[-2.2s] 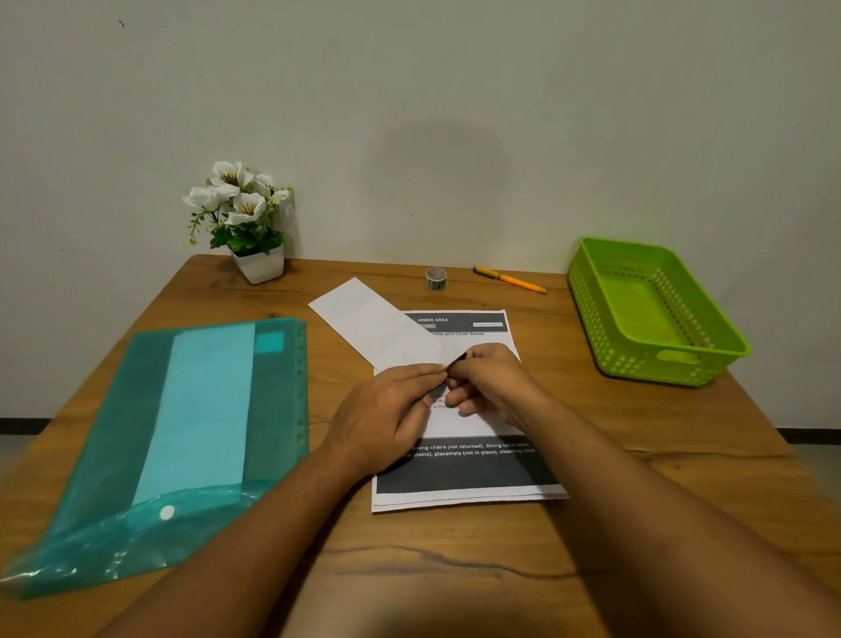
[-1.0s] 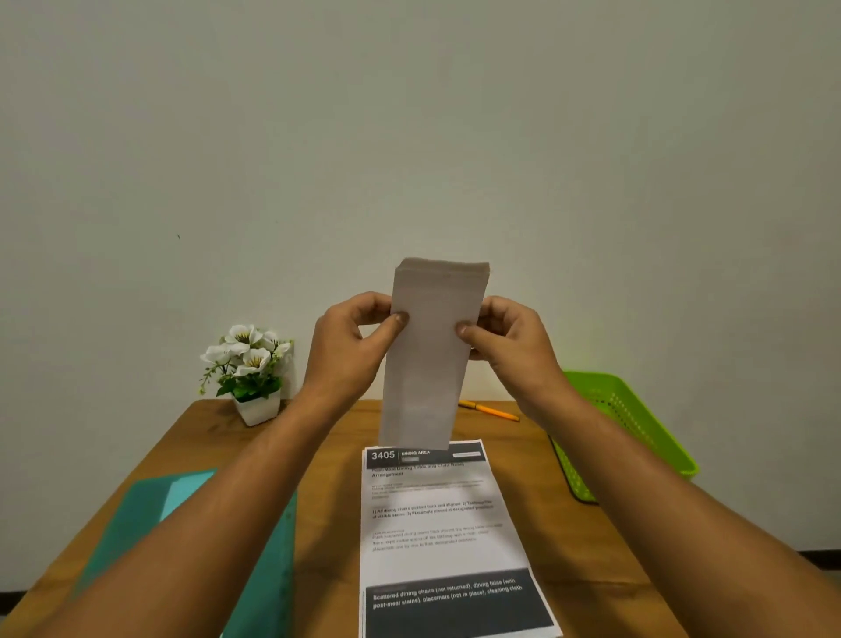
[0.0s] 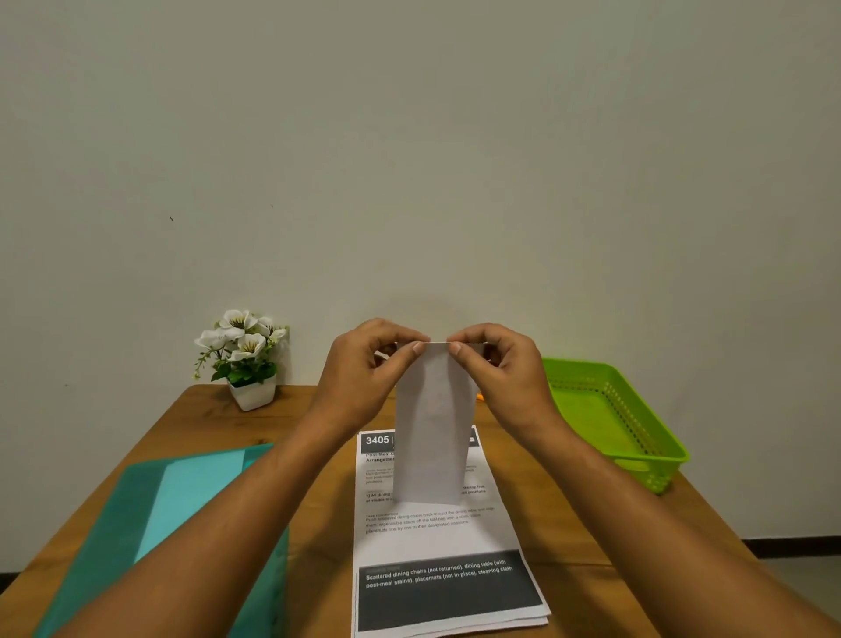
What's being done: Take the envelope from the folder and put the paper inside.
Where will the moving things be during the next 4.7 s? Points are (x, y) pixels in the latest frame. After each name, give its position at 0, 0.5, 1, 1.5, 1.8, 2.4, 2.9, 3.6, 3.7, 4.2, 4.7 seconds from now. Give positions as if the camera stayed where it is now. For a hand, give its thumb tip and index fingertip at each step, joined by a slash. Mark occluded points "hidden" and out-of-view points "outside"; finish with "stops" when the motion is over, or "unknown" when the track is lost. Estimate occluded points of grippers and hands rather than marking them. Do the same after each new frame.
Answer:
white envelope: (434, 422) (435, 419) (427, 517) (436, 532) (439, 549) (457, 509) (426, 542) (428, 539) (449, 510) (423, 540) (424, 544)
left hand: (418, 343)/(424, 336) (379, 338)/(385, 334) (335, 471)/(335, 475) (353, 492)/(362, 478) (350, 498)/(365, 473) (333, 528)/(341, 505) stops
right hand: (455, 343)/(451, 339) (438, 401)/(435, 391) (425, 488)/(423, 471) (424, 497)/(406, 474) (394, 505)/(368, 473) (364, 512)/(348, 503) (385, 484)/(359, 470) (377, 481)/(362, 482) (361, 502)/(350, 507) (374, 482)/(360, 481) (384, 477)/(359, 469)

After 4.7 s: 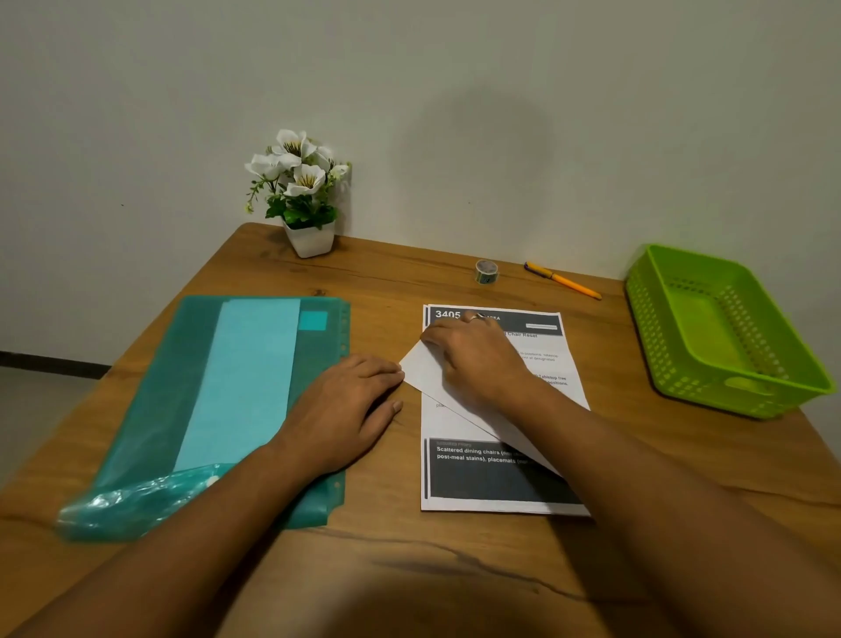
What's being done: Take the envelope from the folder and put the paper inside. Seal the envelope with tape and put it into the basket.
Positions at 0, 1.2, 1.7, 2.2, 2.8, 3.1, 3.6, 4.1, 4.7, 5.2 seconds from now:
white envelope: (486, 421) (501, 392) (477, 370) (484, 370) (485, 369) (484, 368) (419, 358) stops
small tape roll: (486, 271) (486, 271) (486, 271) (486, 271) (486, 271) (486, 271) (486, 272) (503, 290) (504, 363) (504, 364)
printed sheet numbered 3405: (469, 429) (469, 429) (489, 410) (496, 416) (517, 415) stops
left hand: (401, 396)/(404, 369) (419, 390)/(418, 358) (482, 382)/(468, 344) (509, 401)/(473, 325) (503, 397)/(479, 331) (510, 386)/(478, 329) (489, 278)/(485, 254) (504, 292)/(505, 289) (509, 373)/(504, 373) (507, 374)/(508, 360)
right hand: (451, 349)/(423, 337) (569, 359)/(550, 348) (578, 368)/(567, 347) (574, 364)/(576, 342) (583, 353)/(570, 350) (556, 376)/(568, 347) (551, 373)/(562, 354) (549, 375)/(562, 356) (519, 374)/(519, 366) (537, 382)/(539, 385)

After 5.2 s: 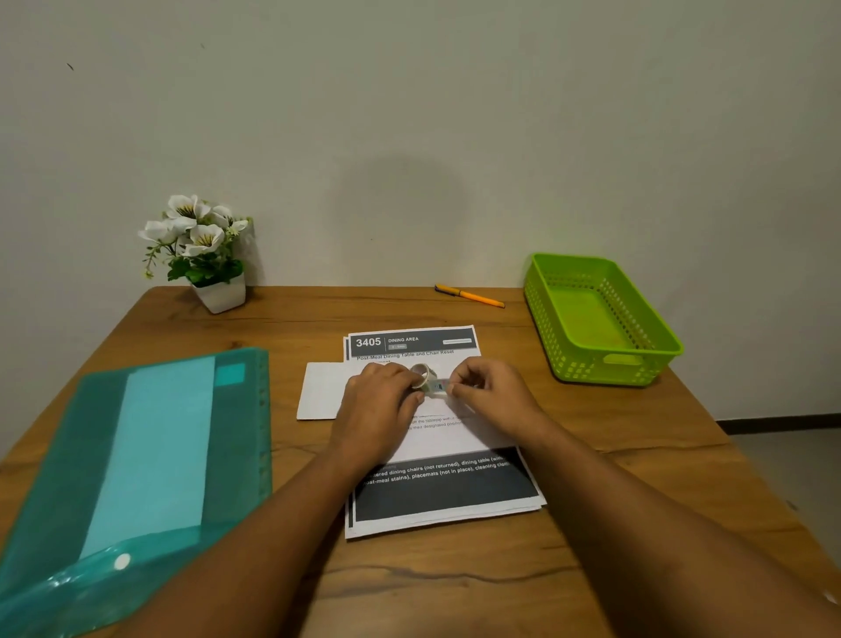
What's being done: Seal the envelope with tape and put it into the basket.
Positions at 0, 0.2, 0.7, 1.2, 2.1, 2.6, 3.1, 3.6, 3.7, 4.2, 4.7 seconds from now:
blue patterned tape piece: (440, 387) (467, 368) (462, 369) stops
right hand: (451, 391)/(451, 394) (479, 375)/(477, 380) (469, 366)/(472, 372) (460, 365)/(469, 372) (455, 358)/(478, 364) (448, 359)/(474, 367) (460, 360)/(477, 367) (471, 364)/(481, 366) (472, 365)/(481, 366) (470, 363)/(481, 368) (453, 371)/(475, 375)

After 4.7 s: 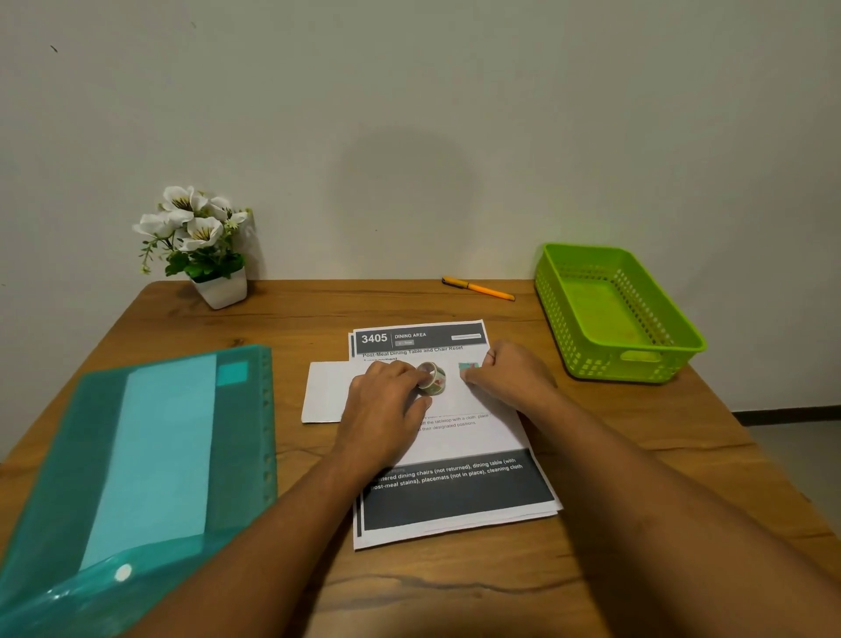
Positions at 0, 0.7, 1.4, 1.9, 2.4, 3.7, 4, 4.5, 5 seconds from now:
white envelope: (340, 389) (340, 389) (340, 389) (340, 389) (415, 392) (627, 320) (618, 323) (609, 317) (616, 322)
small tape roll: (431, 379) (430, 356) (389, 283) stops
blue patterned tape piece: (468, 368) (469, 367) (469, 367) (469, 367) (472, 373) (671, 342) (662, 343) (659, 341) (655, 338)
left hand: (427, 394)/(427, 372) (431, 363)/(429, 355) (397, 289)/(390, 278) (438, 385)/(422, 351) (434, 403)/(419, 368) (439, 393)/(417, 362) (438, 393)/(418, 362) (438, 392)/(417, 360) (407, 366)/(392, 332)
right hand: (463, 368)/(486, 372) (484, 369)/(489, 365) (481, 368)/(486, 364) (468, 374)/(487, 350) (477, 379)/(479, 359) (681, 355)/(678, 352) (667, 344)/(687, 345) (629, 324)/(640, 341) (413, 405)/(421, 373)

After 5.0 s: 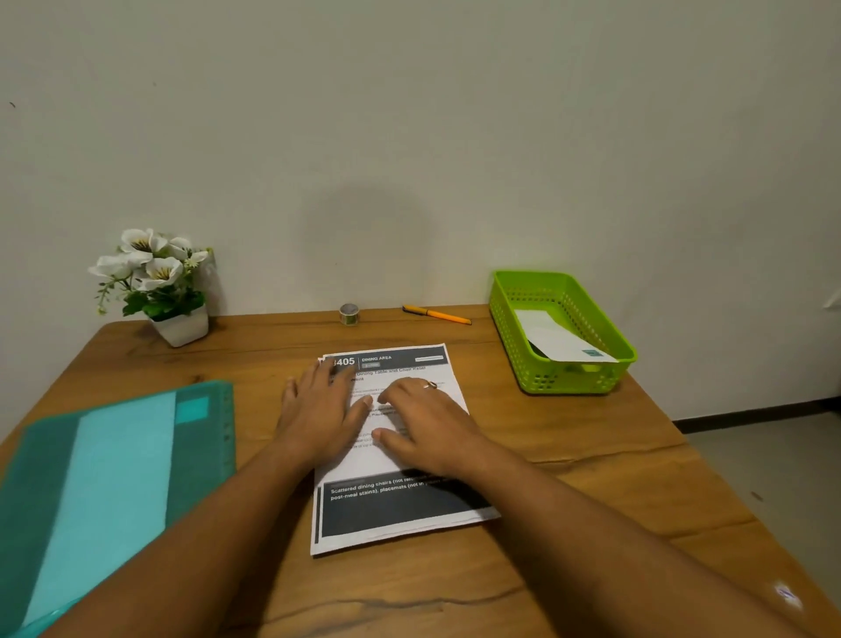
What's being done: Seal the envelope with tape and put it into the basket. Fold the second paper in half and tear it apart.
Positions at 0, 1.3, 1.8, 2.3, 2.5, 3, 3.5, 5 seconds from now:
printed sheet numbered 3405: (397, 433) (399, 425) (397, 427) (398, 432) (396, 431) (390, 437) (381, 456) (374, 448)
left hand: (368, 392)/(353, 360) (363, 398)/(338, 356) (361, 400)/(322, 339) (352, 387)/(351, 364) (367, 396)/(367, 381) (377, 412)/(379, 390) (373, 410)/(377, 378) (363, 401)/(346, 365)
right hand: (374, 429)/(381, 398) (435, 365)/(430, 348) (441, 352)/(435, 348) (445, 371)/(433, 368) (418, 392)/(417, 385) (400, 409)/(407, 399) (381, 412)/(381, 379) (372, 415)/(381, 377)

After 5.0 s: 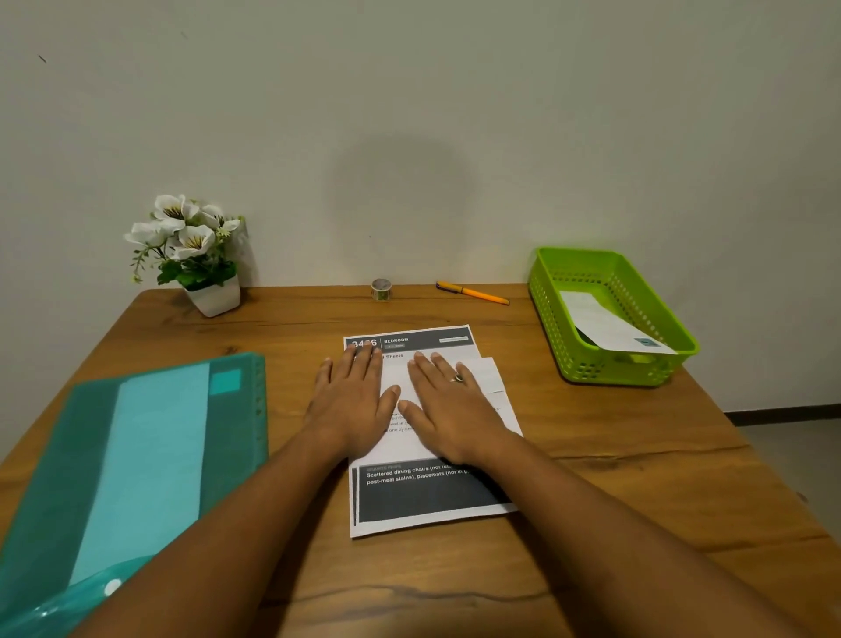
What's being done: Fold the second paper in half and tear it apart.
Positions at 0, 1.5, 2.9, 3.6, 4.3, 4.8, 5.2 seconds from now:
printed sheet numbered 3405: (406, 431) (435, 421) (417, 435) (441, 424) (399, 427) (431, 422) (433, 424)
left hand: (395, 382)/(378, 343) (399, 400)/(396, 348) (412, 410)/(409, 371) (427, 407)/(396, 367) (398, 413)/(380, 365) (409, 422)/(383, 368) (410, 431)/(400, 373)
right hand: (404, 397)/(414, 357) (472, 391)/(465, 352) (421, 413)/(419, 375) (457, 405)/(470, 366) (402, 420)/(409, 376) (460, 410)/(470, 365) (459, 429)/(454, 367)

